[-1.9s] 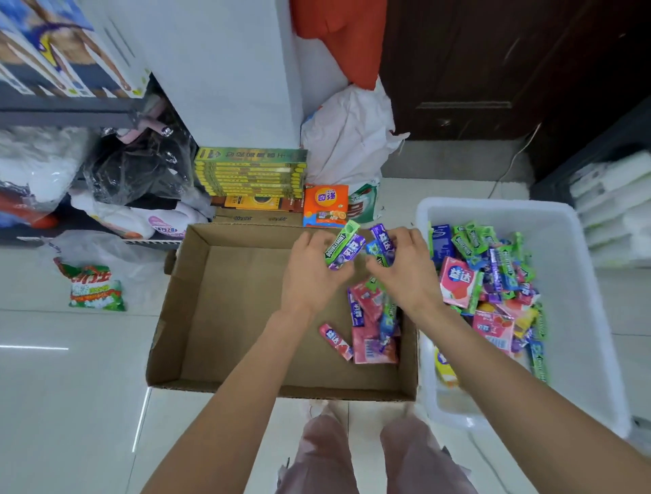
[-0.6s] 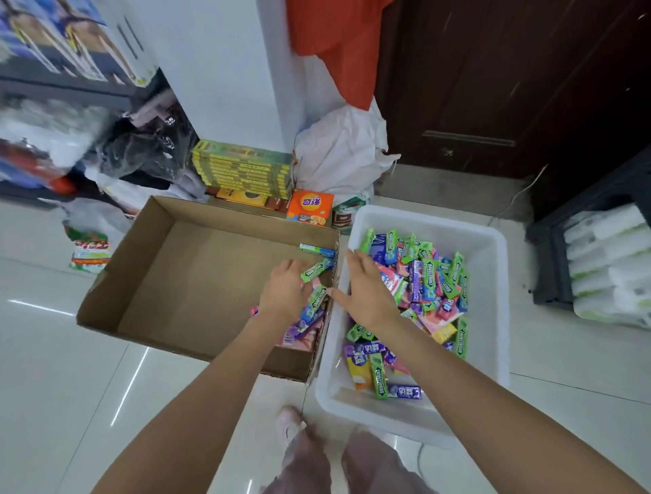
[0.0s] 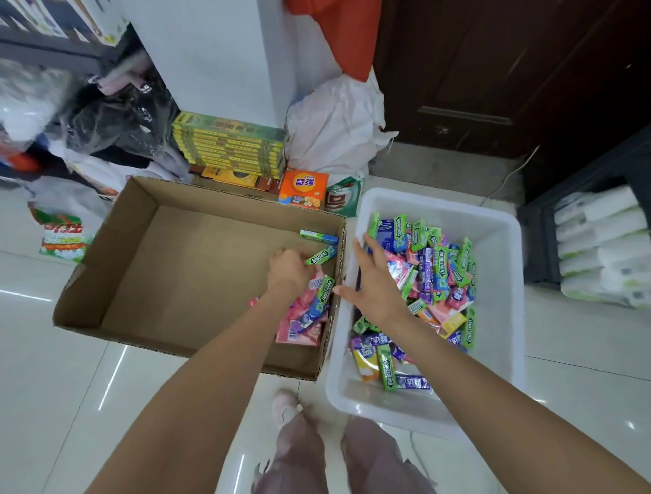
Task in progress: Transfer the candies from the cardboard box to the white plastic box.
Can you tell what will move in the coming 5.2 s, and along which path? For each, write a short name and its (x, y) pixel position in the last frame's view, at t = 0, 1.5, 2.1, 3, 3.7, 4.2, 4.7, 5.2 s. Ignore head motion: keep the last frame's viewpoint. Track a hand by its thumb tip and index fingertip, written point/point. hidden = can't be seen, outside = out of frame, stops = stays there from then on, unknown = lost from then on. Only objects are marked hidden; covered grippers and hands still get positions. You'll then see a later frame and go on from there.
pink gum packet with purple stick: (308, 288) hidden (304, 292) (287, 290) (216, 299) (237, 280) (402, 297) (397, 332)
flat pink gum packet: (299, 330) (299, 330) (299, 330) (299, 330) (287, 327) (284, 283) (437, 307) (430, 329)
left hand: (318, 266)/(312, 255) (329, 260)/(329, 246) (311, 309)/(299, 271) (284, 285)/(275, 269) (207, 290)/(197, 277) (231, 269)/(222, 253) (403, 287)/(406, 267) (393, 301)/(391, 278)
right hand: (333, 284)/(356, 234) (376, 284)/(384, 240) (331, 299)/(351, 243) (325, 299)/(334, 247) (285, 316)/(278, 305) (292, 264)/(287, 257) (446, 283)/(439, 276) (428, 304)/(420, 295)

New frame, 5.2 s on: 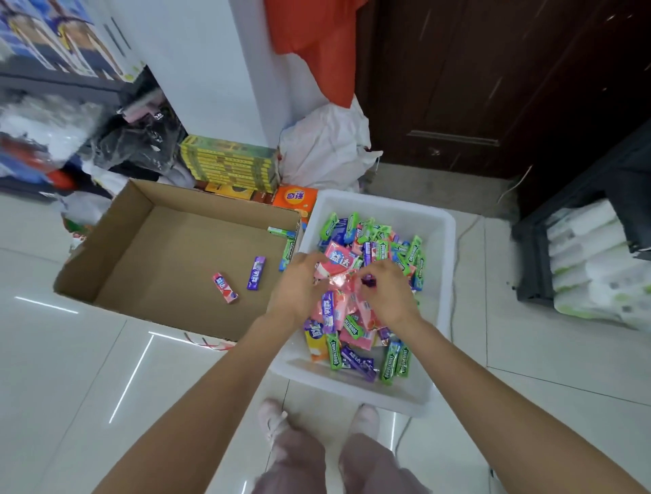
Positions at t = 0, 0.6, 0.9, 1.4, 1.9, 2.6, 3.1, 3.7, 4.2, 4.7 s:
red gum stick: (225, 287) (225, 287) (223, 289) (223, 272) (260, 222) hidden hidden hidden hidden hidden
purple gum stick: (256, 273) (256, 273) (253, 271) (258, 271) (291, 234) hidden hidden hidden hidden hidden
pair of green-blue gum sticks: (285, 244) (285, 244) (285, 244) (285, 244) (285, 244) (285, 244) (285, 244) (287, 250) (282, 250) (272, 233)
left hand: (325, 277)/(326, 259) (218, 285)/(215, 258) (229, 302)/(223, 261) (212, 273)/(215, 267) (252, 223)/(257, 213) (321, 257)/(324, 243) (275, 250)/(273, 227) (284, 261)/(277, 231) (272, 263)/(271, 242) (271, 241)/(266, 234)
right hand: (359, 283)/(354, 276) (234, 275)/(239, 247) (249, 288)/(250, 253) (257, 273)/(261, 260) (288, 227)/(295, 211) (364, 258)/(368, 238) (289, 247)/(307, 213) stops

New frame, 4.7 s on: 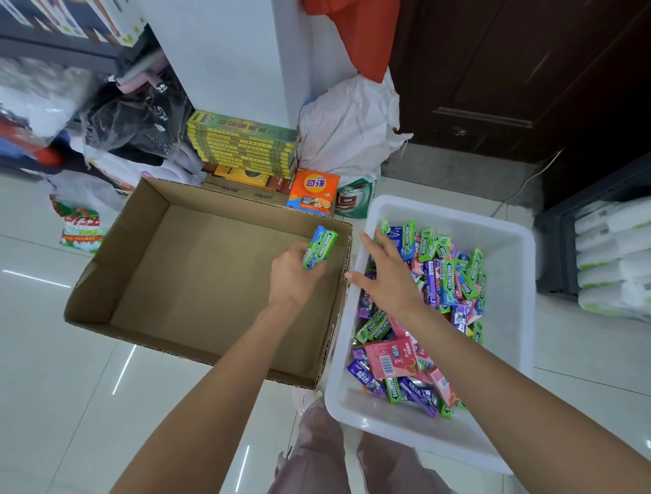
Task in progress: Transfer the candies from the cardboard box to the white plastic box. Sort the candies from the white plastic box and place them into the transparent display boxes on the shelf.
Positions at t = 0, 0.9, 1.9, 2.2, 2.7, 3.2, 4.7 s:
white plastic box: (437, 324) (437, 324) (450, 319) (450, 319) (443, 312) (446, 313) outside
left hand: (319, 259)/(311, 248) (365, 308)/(350, 268) (375, 320)/(372, 259) (377, 319)/(372, 257) (382, 308)/(375, 254) (398, 307)/(377, 254) (623, 269)/(599, 215)
right hand: (346, 270)/(362, 228) (405, 313)/(414, 262) (411, 321)/(431, 264) (415, 323)/(431, 266) (491, 337)/(520, 293) (524, 343)/(554, 292) outside

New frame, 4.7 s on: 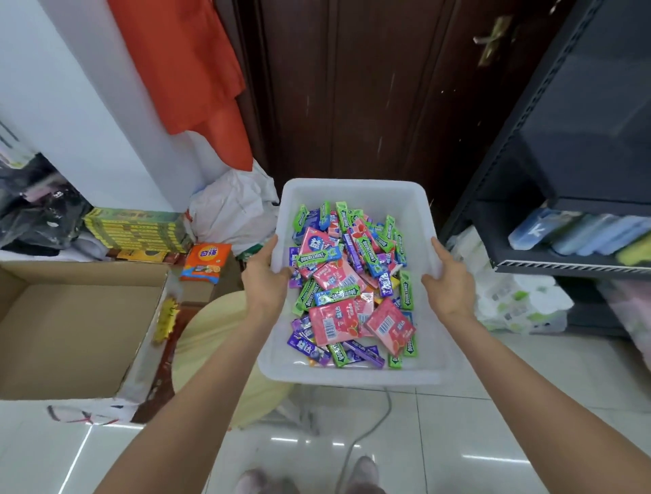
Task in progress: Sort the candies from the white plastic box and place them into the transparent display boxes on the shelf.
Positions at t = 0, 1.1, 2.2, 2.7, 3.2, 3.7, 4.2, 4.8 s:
white plastic box: (356, 283) (555, 162) (617, 154) stops
green-blue Doublemint gum stick: (368, 255) (368, 255) (368, 255) (368, 255) (639, 160) (638, 153) outside outside
green-blue Doublemint gum stick: (318, 256) (318, 256) (318, 256) (318, 256) (593, 138) (599, 127) outside outside
left hand: (289, 266)/(271, 234) (503, 134)/(491, 111) (578, 131)/(559, 120) (584, 134)/(562, 120) (603, 140)/(601, 123) (610, 125)/(607, 112) outside outside
right hand: (427, 273)/(436, 235) (629, 154)/(640, 125) outside outside (648, 155)/(634, 143) (643, 154)/(634, 151) outside outside

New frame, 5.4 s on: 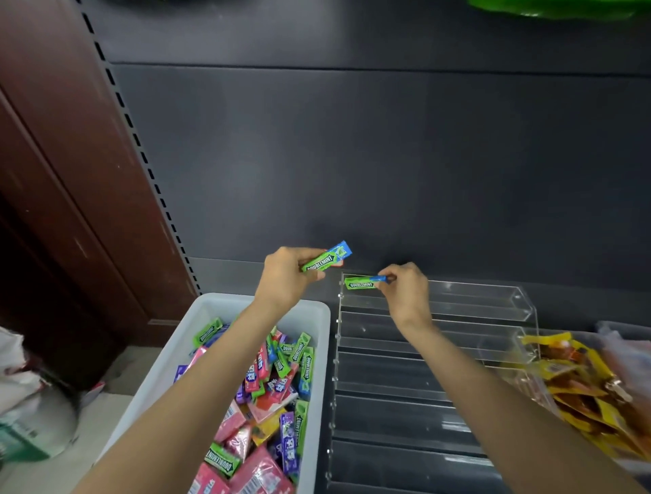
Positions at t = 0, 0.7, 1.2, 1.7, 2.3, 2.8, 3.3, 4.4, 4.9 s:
green-blue Doublemint gum stick: (327, 258) (346, 265) (374, 286) (364, 288) stops
green-blue Doublemint gum stick: hidden hidden hidden hidden hidden (273, 347) (275, 341) (293, 310) (383, 288)
light green Doublemint gum stick: hidden hidden hidden hidden hidden hidden (219, 324) (253, 305) (324, 270)
left hand: (323, 273)/(329, 252) (340, 282)/(337, 266) (338, 290)/(333, 276) (342, 285)/(343, 280) (314, 293)/(315, 281) (213, 352)/(219, 330) (224, 341)/(230, 328) (259, 302)/(253, 284) (324, 265)/(312, 253)
right hand: (381, 281)/(380, 273) (371, 268)/(367, 250) (391, 285)/(392, 284) (381, 287)/(383, 282) (373, 284)/(372, 277) (270, 355)/(269, 336) (291, 348)/(285, 328) (306, 309)/(314, 298) (393, 290)/(394, 283)

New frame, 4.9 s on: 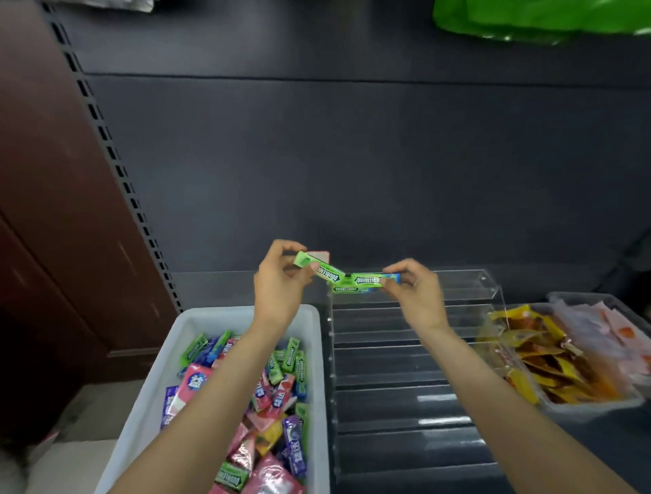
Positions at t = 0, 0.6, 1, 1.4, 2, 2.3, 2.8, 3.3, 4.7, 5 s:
green-blue Doublemint gum stick: (375, 279) (355, 284) (348, 292) stops
light green Doublemint gum stick: (319, 268) (337, 258) (333, 257) (352, 266) (364, 281) (356, 291) (355, 294) (348, 297) stops
green-blue Doublemint gum stick: hidden hidden hidden hidden hidden hidden hidden hidden (216, 342) (223, 325)
light green Doublemint gum stick: hidden hidden hidden hidden hidden hidden hidden hidden (252, 343) (267, 317)
left hand: (318, 264)/(305, 253) (326, 253)/(318, 248) (323, 250)/(314, 247) (351, 255)/(349, 243) (337, 299)/(327, 272) (340, 299)/(330, 277) (339, 299)/(330, 277) (309, 302)/(307, 289) (217, 345)/(219, 340) (209, 317)/(217, 322)
right hand: (382, 282)/(383, 275) (361, 285)/(359, 282) (370, 283)/(362, 291) (359, 276)/(345, 246) (364, 278)/(368, 274) (362, 284)/(359, 278) (372, 284)/(363, 279) (351, 295)/(340, 286) (247, 340)/(252, 336) (271, 317)/(270, 314)

